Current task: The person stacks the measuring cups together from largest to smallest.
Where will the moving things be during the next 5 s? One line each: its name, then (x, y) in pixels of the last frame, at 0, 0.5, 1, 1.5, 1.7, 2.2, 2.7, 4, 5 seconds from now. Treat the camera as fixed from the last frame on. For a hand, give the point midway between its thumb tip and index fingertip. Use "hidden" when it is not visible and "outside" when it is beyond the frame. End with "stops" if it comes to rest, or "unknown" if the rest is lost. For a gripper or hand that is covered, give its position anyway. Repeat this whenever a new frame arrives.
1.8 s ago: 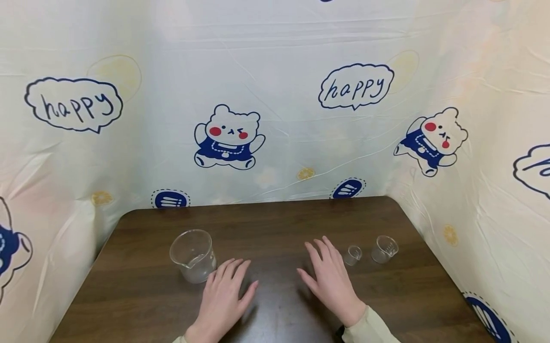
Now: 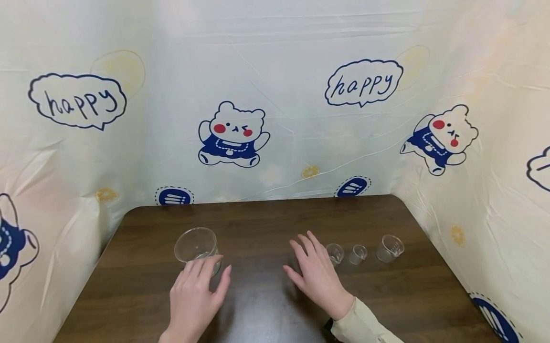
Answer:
large glass beaker: (198, 252) (198, 252) (198, 252) (198, 252) (198, 252) (198, 252) (198, 252) (203, 255) (228, 254)
left hand: (216, 264) (194, 258) (176, 247) (164, 241) (160, 240) (161, 250) (178, 256) (186, 254) (212, 253)
right hand: (280, 255) (274, 253) (261, 249) (242, 250) (234, 250) (218, 246) (206, 251) (202, 253) (229, 251)

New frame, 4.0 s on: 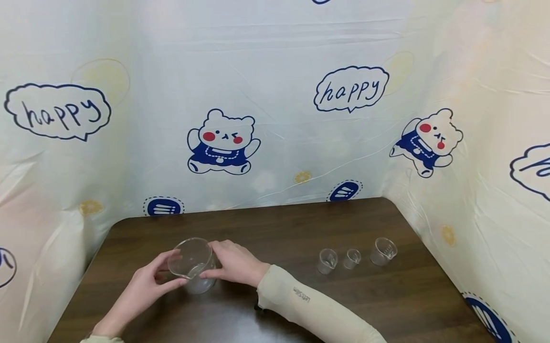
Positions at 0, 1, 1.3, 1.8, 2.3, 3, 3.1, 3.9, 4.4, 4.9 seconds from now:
large glass beaker: (194, 266) (220, 264) (229, 263) (245, 264) (259, 265) (268, 266) stops
left hand: (176, 265) (203, 264) (213, 263) (229, 263) (243, 264) (252, 264) (253, 265) (256, 264) stops
right hand: (193, 264) (221, 261) (230, 259) (246, 260) (260, 261) (269, 262) stops

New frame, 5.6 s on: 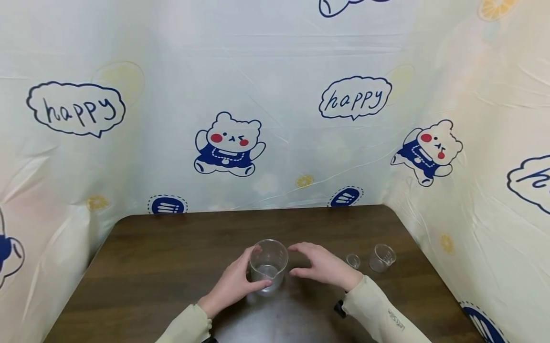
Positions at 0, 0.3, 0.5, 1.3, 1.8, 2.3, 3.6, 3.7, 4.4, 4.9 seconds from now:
right hand: (281, 262) (290, 260) (297, 262) (329, 254) (350, 252) (368, 254) (377, 256) stops

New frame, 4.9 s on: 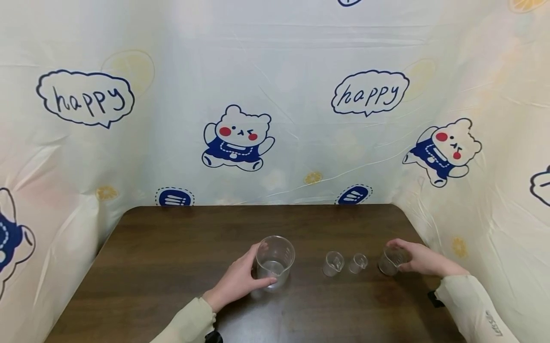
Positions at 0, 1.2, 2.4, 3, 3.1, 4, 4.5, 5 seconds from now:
medium glass beaker: (392, 259) (387, 257) (355, 249) (335, 246) (332, 246) (312, 241) (299, 238) (287, 245)
right hand: (385, 260) (379, 256) (346, 246) (327, 242) (324, 242) (303, 237) (290, 237) (276, 244)

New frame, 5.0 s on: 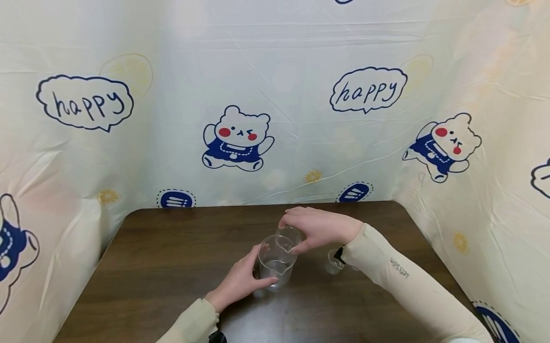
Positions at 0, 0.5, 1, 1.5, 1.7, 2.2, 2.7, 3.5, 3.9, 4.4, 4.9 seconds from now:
medium glass beaker: (288, 244) (282, 246) (279, 253) (277, 257) (277, 257) (274, 262) (274, 263) (274, 265) stops
right hand: (278, 243) (273, 246) (271, 253) (269, 257) (268, 258) (267, 260) (266, 261) (265, 261) (266, 260) (265, 260) (270, 256)

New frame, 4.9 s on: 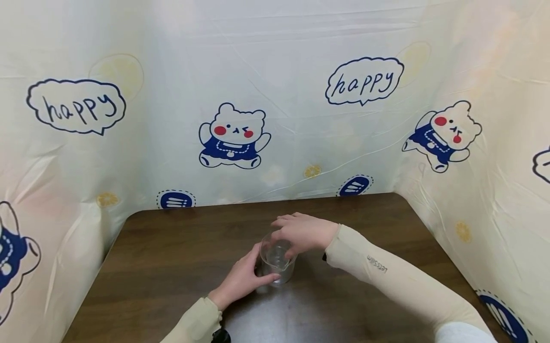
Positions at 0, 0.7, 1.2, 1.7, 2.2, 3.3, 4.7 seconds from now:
right hand: (271, 253) (290, 242) (305, 241) (323, 244) (332, 246) (331, 253) (331, 256)

